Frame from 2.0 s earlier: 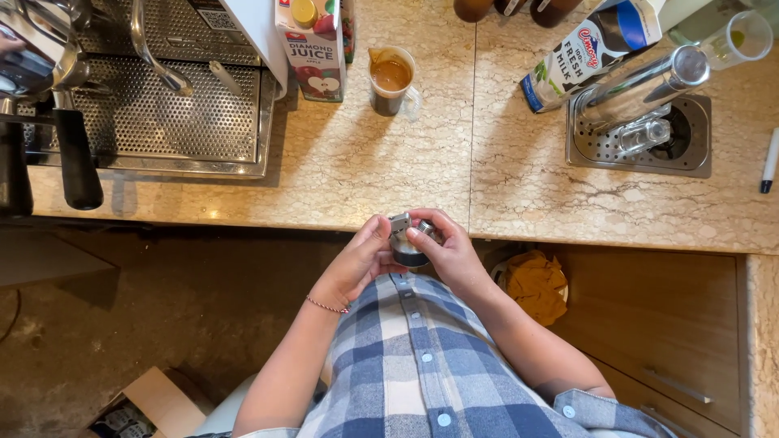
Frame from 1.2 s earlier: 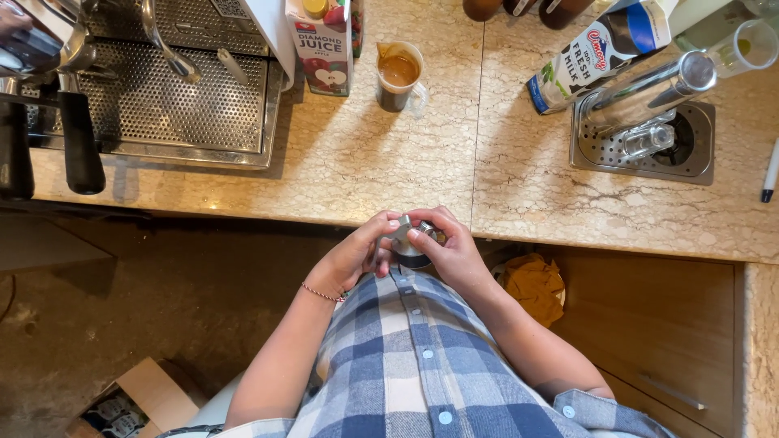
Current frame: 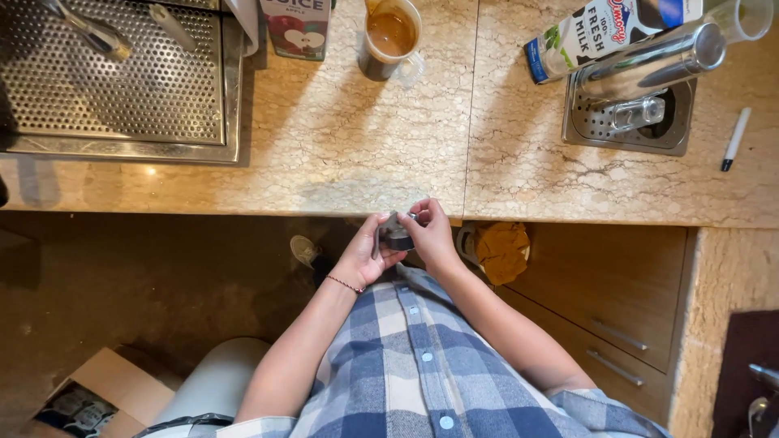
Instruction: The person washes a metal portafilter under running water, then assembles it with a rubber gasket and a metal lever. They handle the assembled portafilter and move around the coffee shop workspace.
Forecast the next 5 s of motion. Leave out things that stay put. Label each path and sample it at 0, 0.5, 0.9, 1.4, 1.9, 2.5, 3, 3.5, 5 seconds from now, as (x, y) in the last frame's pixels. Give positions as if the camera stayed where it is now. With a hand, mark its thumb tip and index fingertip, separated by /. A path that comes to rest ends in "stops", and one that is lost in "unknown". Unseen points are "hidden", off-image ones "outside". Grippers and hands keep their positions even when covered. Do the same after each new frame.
round metal dispenser head with lever: (397, 232) (399, 226) (400, 227) (399, 229) (401, 235) (461, 290) (486, 291) (456, 255) (559, 379)
left hand: (390, 210)/(394, 226) (391, 205)/(395, 220) (391, 203)/(397, 220) (389, 202)/(398, 221) (394, 217)/(404, 221) (461, 361)/(478, 249) (475, 350)/(467, 222) (455, 301)/(430, 229) (563, 409)/(531, 370)
right hand: (399, 214)/(411, 212) (394, 204)/(409, 203) (390, 204)/(407, 204) (387, 203)/(404, 201) (409, 232)/(418, 209) (475, 302)/(477, 292) (498, 313)/(514, 271) (528, 311)/(519, 302) (587, 323)/(585, 322)

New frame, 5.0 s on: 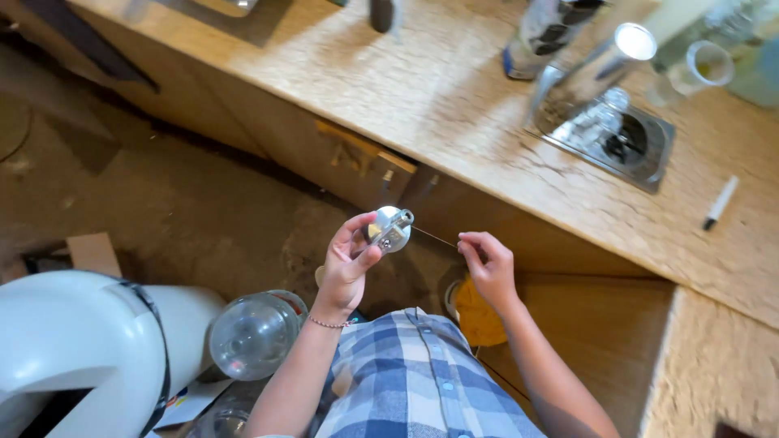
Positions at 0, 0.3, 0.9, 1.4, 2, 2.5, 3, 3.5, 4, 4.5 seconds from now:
round metal dispenser head with lever: (389, 229) (239, 158) (168, 49) (143, 45) outside outside outside outside outside outside
thin metal cleaning wire: (438, 238) (327, 188) hidden hidden hidden hidden hidden hidden hidden hidden
left hand: (380, 252)/(370, 215) (246, 179)/(224, 149) (154, 53)/(130, 36) (113, 41)/(124, 37) outside outside outside outside outside outside
right hand: (462, 245)/(458, 239) (317, 150)/(313, 143) outside outside outside outside outside outside outside outside

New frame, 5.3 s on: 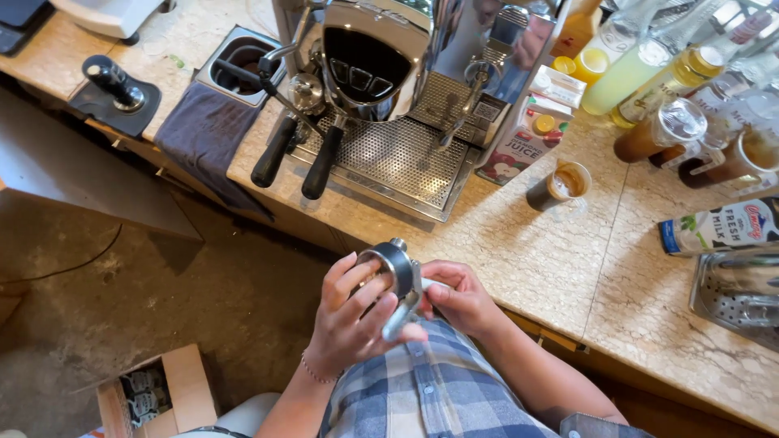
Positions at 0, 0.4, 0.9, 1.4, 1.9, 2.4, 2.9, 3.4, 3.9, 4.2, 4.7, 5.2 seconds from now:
round metal dispenser head with lever: (393, 273) (443, 311) (440, 301) (442, 287) (447, 289) (447, 286) (448, 290) (455, 269) (491, 312) (510, 307) (584, 286) (600, 279)
white tube nozzle: (435, 286) hidden hidden hidden hidden hidden hidden hidden hidden hidden hidden (637, 301)
left hand: (419, 336)/(387, 300) (396, 355)/(394, 309) (452, 331)/(451, 307) (436, 303)/(441, 304) (436, 330)/(451, 304) (452, 348)/(455, 299) (470, 349)/(458, 295) (476, 348)/(469, 287) (515, 362)/(516, 260) (529, 347)/(539, 288) (609, 317)/(593, 279) (617, 304)/(601, 261)
right hand: (430, 292)/(412, 282) (474, 309)/(446, 313) (465, 310)/(437, 307) (481, 290)/(457, 290) (484, 290)/(458, 286) (482, 288)/(461, 285) (484, 290)/(460, 289) (493, 280)/(470, 277) (514, 310)/(491, 306) (511, 342)/(516, 332) (598, 303)/(596, 299) (673, 383)/(684, 372)

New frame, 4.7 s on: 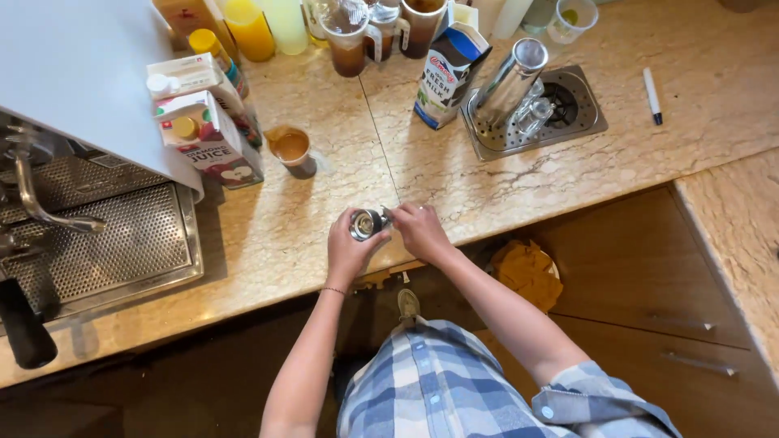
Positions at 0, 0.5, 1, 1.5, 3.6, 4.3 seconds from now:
round metal dispenser head with lever: (366, 224) (374, 208) (382, 199) hidden hidden hidden
stainless steel dispenser bottle: (509, 85) (509, 85) (509, 85) (509, 85) hidden outside
left hand: (392, 239)/(365, 215) (398, 219)/(368, 191) (399, 207)/(382, 191) (584, 367)/(589, 354) unknown
right hand: (394, 225)/(390, 223) (482, 244)/(481, 231) (512, 287)/(510, 274) (560, 372)/(567, 350) outside outside

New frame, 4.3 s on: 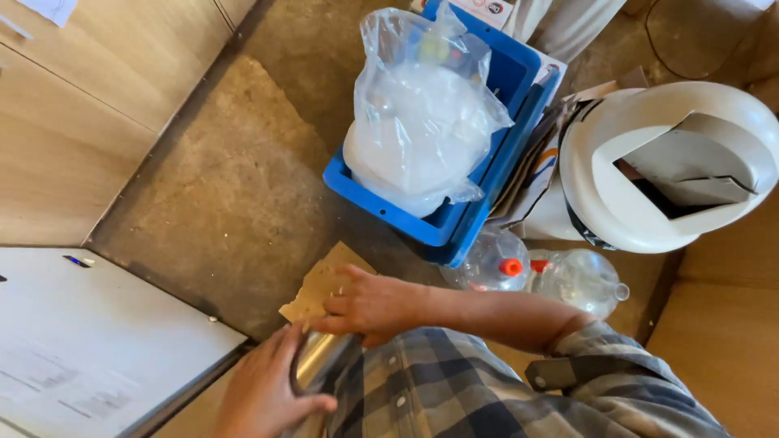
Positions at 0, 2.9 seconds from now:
stainless steel dispenser bottle: (319, 361) (202, 37)
left hand: (337, 406)/(297, 324) (197, 21)/outside

